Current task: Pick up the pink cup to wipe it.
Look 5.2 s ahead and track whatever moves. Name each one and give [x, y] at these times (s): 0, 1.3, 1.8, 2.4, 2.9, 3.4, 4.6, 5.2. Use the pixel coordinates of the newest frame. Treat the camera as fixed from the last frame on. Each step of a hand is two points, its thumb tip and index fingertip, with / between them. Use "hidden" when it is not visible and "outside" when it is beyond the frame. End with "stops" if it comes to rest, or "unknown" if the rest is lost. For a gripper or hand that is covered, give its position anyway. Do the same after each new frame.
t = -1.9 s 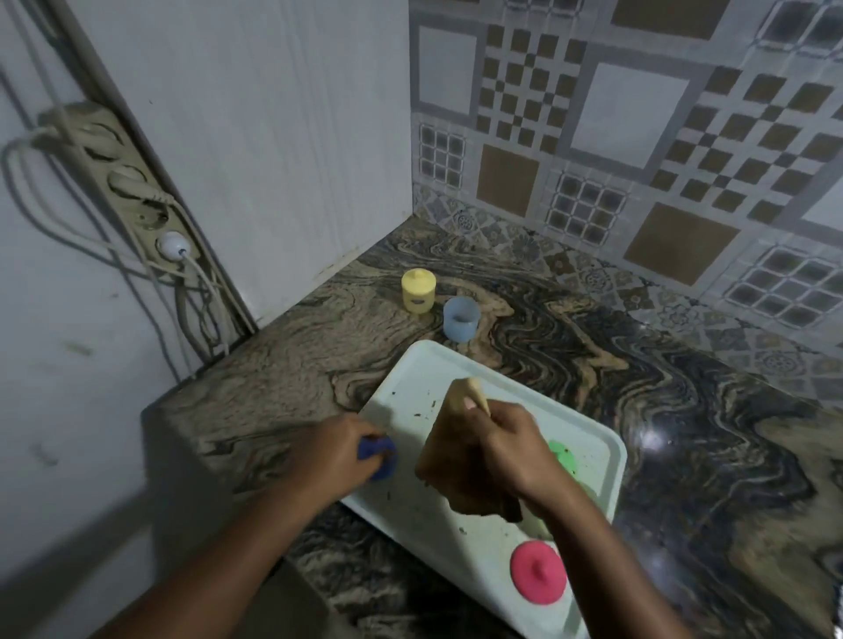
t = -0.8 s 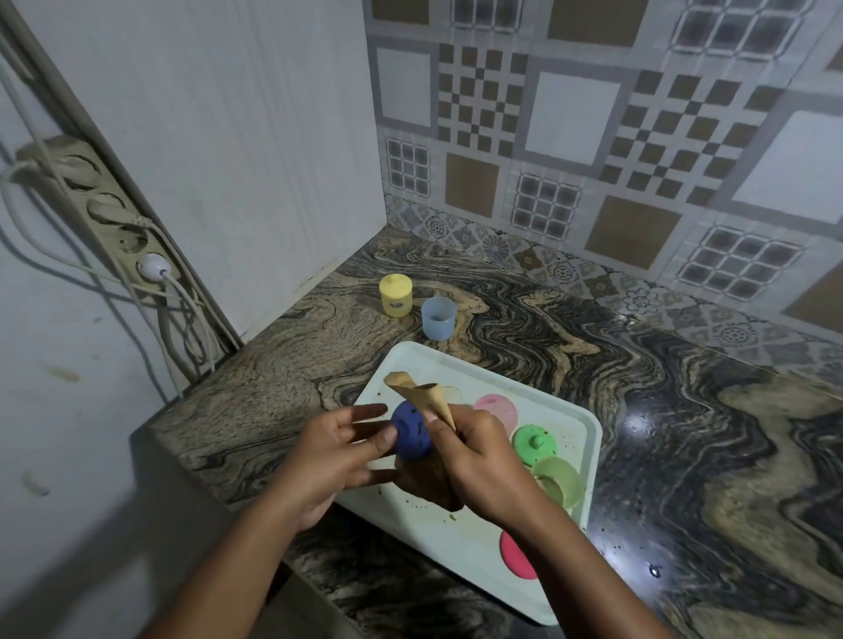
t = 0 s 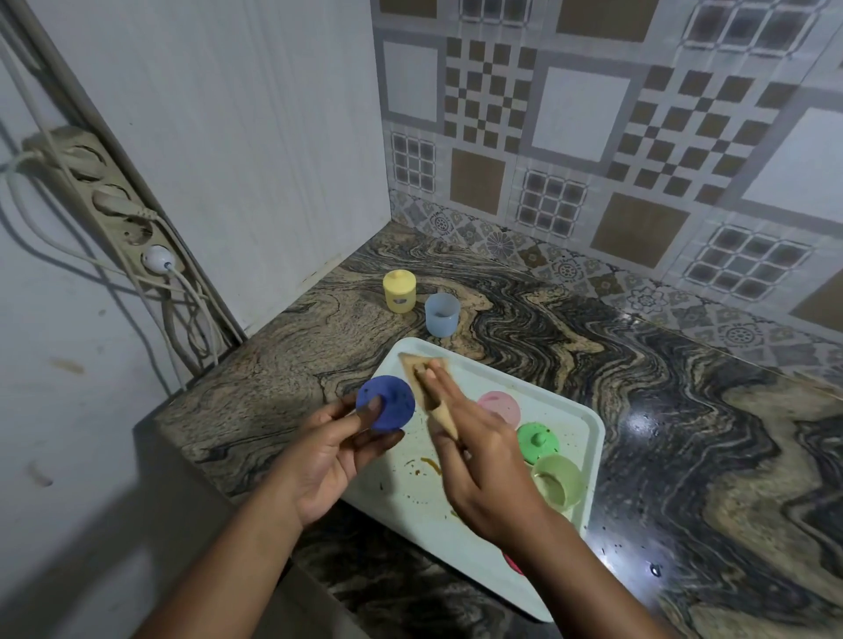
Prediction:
brown wiping cloth: [427, 395] [409, 412] [417, 400] [434, 381] [422, 400] [399, 399] [445, 430] [458, 430]
blue lid with knob: [386, 403] [380, 402] [392, 400] [391, 377] [389, 389] [372, 382] [412, 397] [418, 404]
left hand: [386, 413]/[393, 397] [364, 406]/[372, 398] [369, 393]/[403, 388] [376, 404]/[377, 384] [383, 415]/[388, 392] [378, 406]/[387, 388] [381, 391]/[379, 372] [409, 402]/[419, 374]
right hand: [433, 421]/[425, 369] [420, 424]/[401, 378] [422, 416]/[414, 370] [434, 399]/[415, 378] [433, 418]/[425, 367] [414, 440]/[406, 378] [453, 376]/[448, 420] [458, 377]/[446, 419]

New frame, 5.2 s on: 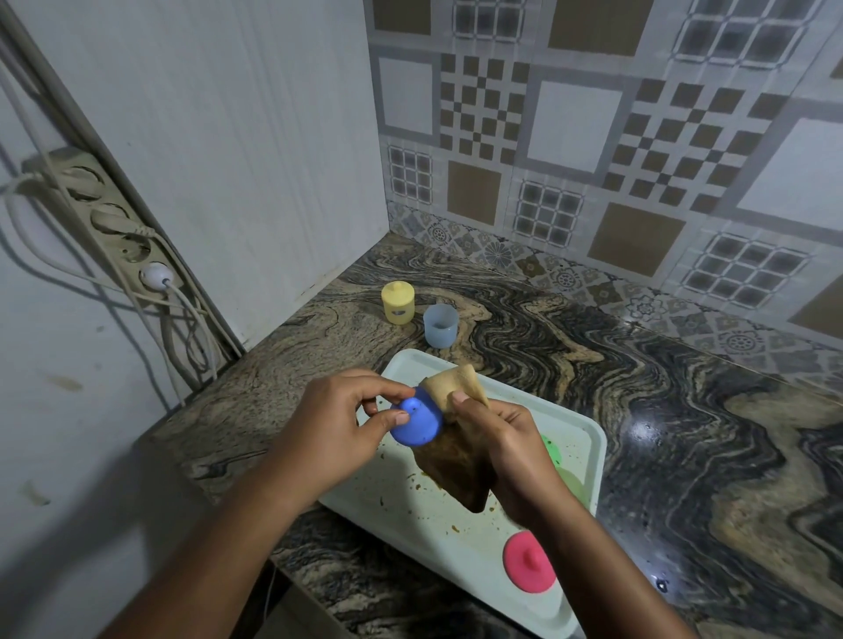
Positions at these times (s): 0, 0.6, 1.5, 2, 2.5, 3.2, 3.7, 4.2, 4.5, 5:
brown wiping cloth: [457, 445] [458, 421] [489, 396] [409, 424] [444, 407] [443, 464] [465, 454] [468, 441] [450, 460] [456, 458]
blue lid with knob: [416, 419] [406, 408] [378, 409] [385, 377] [397, 389] [419, 416] [431, 423] [425, 383] [442, 315] [444, 315]
left hand: [407, 417]/[417, 389] [397, 430]/[398, 420] [344, 437]/[373, 420] [373, 398]/[388, 395] [378, 408]/[381, 417] [400, 421]/[400, 420] [417, 414]/[439, 397] [414, 378]/[423, 367] [436, 309]/[438, 301] [442, 305]/[440, 301]
right hand: [455, 392]/[445, 434] [470, 370]/[474, 422] [524, 347]/[495, 375] [431, 452]/[409, 419] [454, 415]/[439, 381] [452, 389]/[453, 438] [456, 404]/[456, 433] [477, 395]/[453, 413] [449, 424]/[427, 442] [466, 420]/[430, 437]

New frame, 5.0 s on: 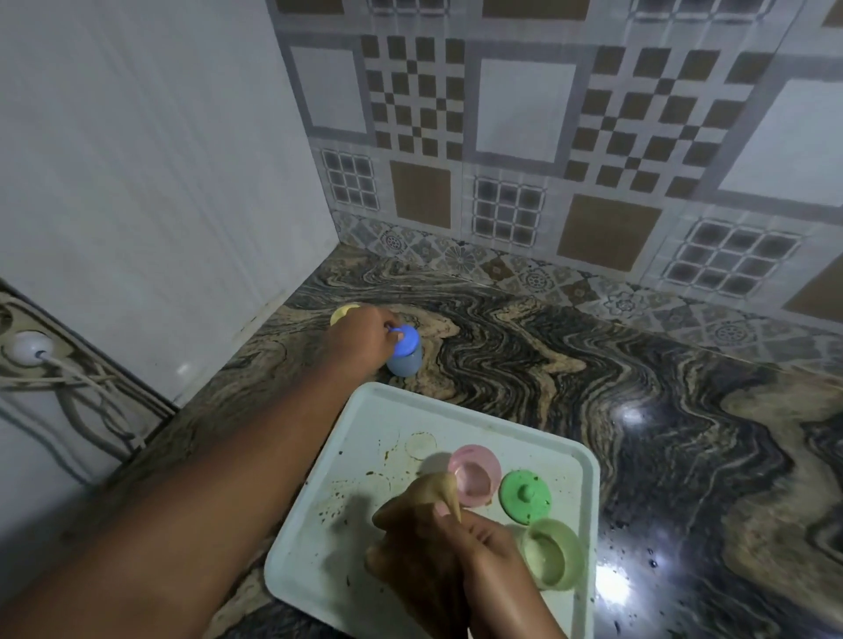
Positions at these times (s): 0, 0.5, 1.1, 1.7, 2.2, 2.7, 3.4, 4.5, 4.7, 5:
brown wiping cloth: [420, 551] [427, 558] [442, 558] [503, 591] [511, 478] [396, 492] [379, 493] [364, 504] [394, 565] [456, 514]
translucent pink cup: [474, 476] [474, 476] [474, 476] [474, 475] [457, 486] [358, 511] [366, 535] [328, 542] [333, 522] [367, 549]
left hand: [399, 332]/[398, 326] [412, 350]/[407, 329] [414, 352]/[408, 328] [445, 486]/[474, 464] [428, 485]/[435, 490] [352, 502]/[358, 497] [409, 589]/[378, 493] [384, 570]/[338, 484] [357, 558]/[312, 458] [388, 593]/[346, 475]
right hand: [428, 501]/[388, 521] [447, 497]/[408, 519] [460, 503]/[422, 520] [517, 525]/[482, 554] [505, 529]/[497, 472] [439, 547]/[411, 483] [399, 531]/[379, 457] [389, 580]/[365, 506] [417, 613]/[388, 576] [471, 475]/[470, 549]

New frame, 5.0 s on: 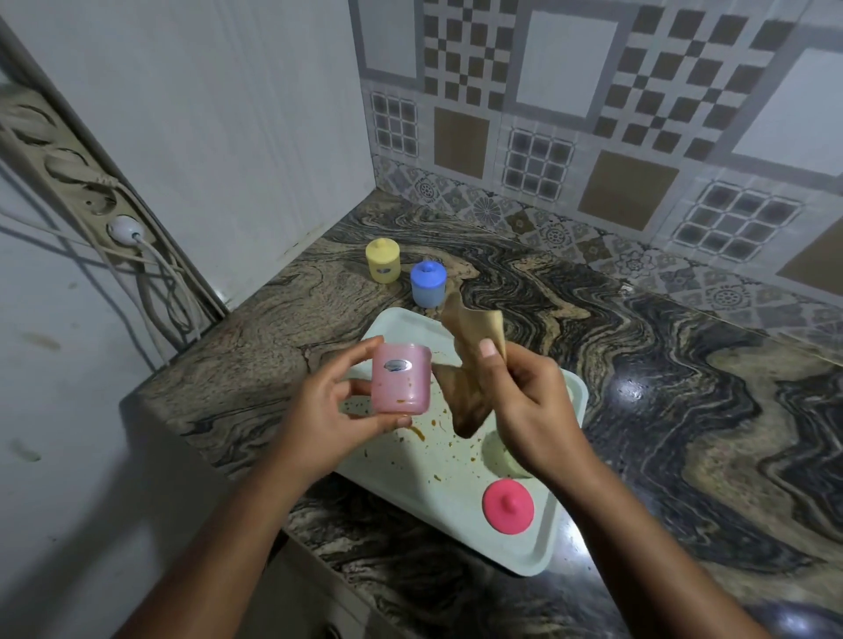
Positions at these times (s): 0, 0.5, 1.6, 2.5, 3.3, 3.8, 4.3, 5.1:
brown wiping cloth: [469, 366] [420, 361] [427, 377] [423, 379] [433, 343] [440, 361] [448, 331] [484, 353]
translucent pink cup: [400, 378] [400, 378] [395, 363] [400, 369] [425, 388] [408, 360] [437, 368] [422, 367]
left hand: [409, 423]/[386, 335] [425, 415]/[397, 349] [383, 345]/[395, 352] [391, 366]/[405, 366] [407, 370]/[410, 372] [384, 359]/[397, 351] [407, 365]/[415, 352] [409, 354]/[403, 353]
right hand: [484, 339]/[476, 393] [437, 410]/[424, 366] [449, 419]/[432, 384] [454, 426]/[428, 392] [446, 366]/[429, 322] [465, 410]/[445, 370] [465, 354]/[445, 316] [485, 352]/[477, 385]

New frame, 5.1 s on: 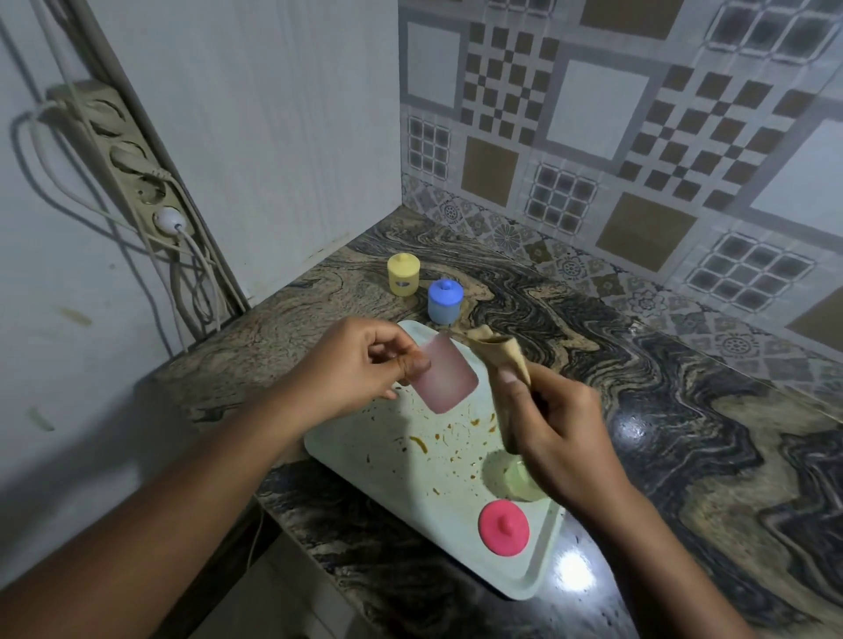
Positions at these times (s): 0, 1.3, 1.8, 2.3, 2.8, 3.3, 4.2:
brown wiping cloth: [501, 369] [475, 377] [446, 375] [495, 363] [446, 405] [481, 463] [525, 413]
translucent pink cup: [444, 374] [441, 383] [421, 363] [457, 402] [422, 362] [460, 338] [502, 319]
left hand: [427, 363]/[421, 362] [417, 371]/[425, 352] [404, 361]/[408, 355] [426, 404]/[427, 395] [394, 364]/[402, 358] [458, 352]/[460, 341] [485, 326]/[491, 327]
right hand: [501, 369]/[492, 398] [473, 364]/[449, 376] [468, 420]/[444, 371] [494, 361]/[467, 374] [463, 434]/[435, 409] [484, 429]/[465, 442] [539, 381]/[507, 388]

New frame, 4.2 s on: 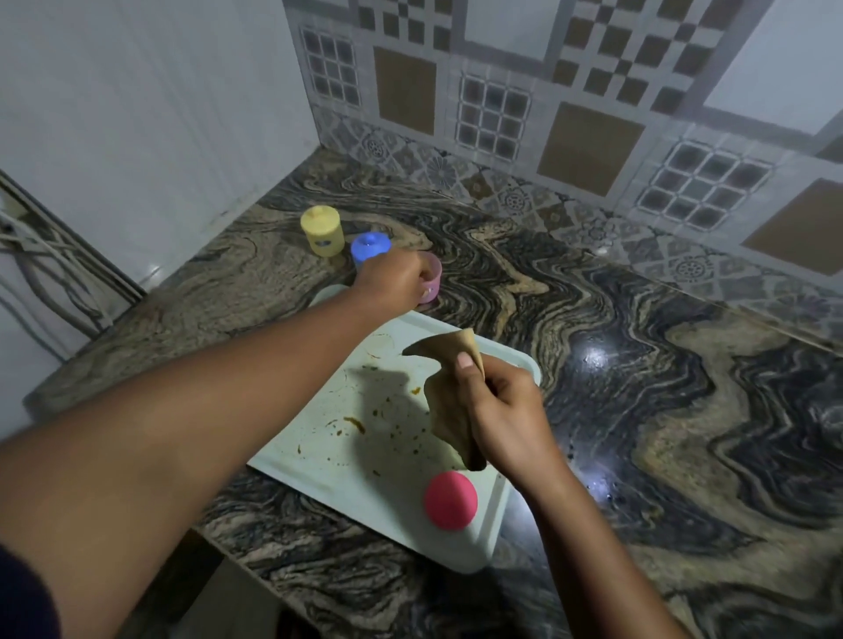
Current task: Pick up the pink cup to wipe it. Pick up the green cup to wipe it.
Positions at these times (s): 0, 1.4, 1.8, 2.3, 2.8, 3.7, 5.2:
brown wiping cloth: [449, 391] [540, 535] [428, 480] [506, 456] [431, 444] [443, 439] [461, 443]
translucent pink cup: [427, 277] [418, 313] stops
bright pink lid with knob: [450, 501] [432, 487] [400, 485] [382, 461] [391, 475] [365, 442] [360, 476]
left hand: [417, 284]/[426, 283] [422, 494]/[419, 474] [412, 517]/[395, 438] [377, 505]/[345, 402] [384, 500]/[375, 421] [335, 470]/[355, 427] [343, 518]/[347, 424]
right hand: [463, 352]/[425, 366] [574, 501]/[537, 530] [441, 522]/[424, 457] [529, 449]/[517, 511] [444, 478]/[426, 426] [464, 445]/[444, 401] [460, 453]/[418, 451]

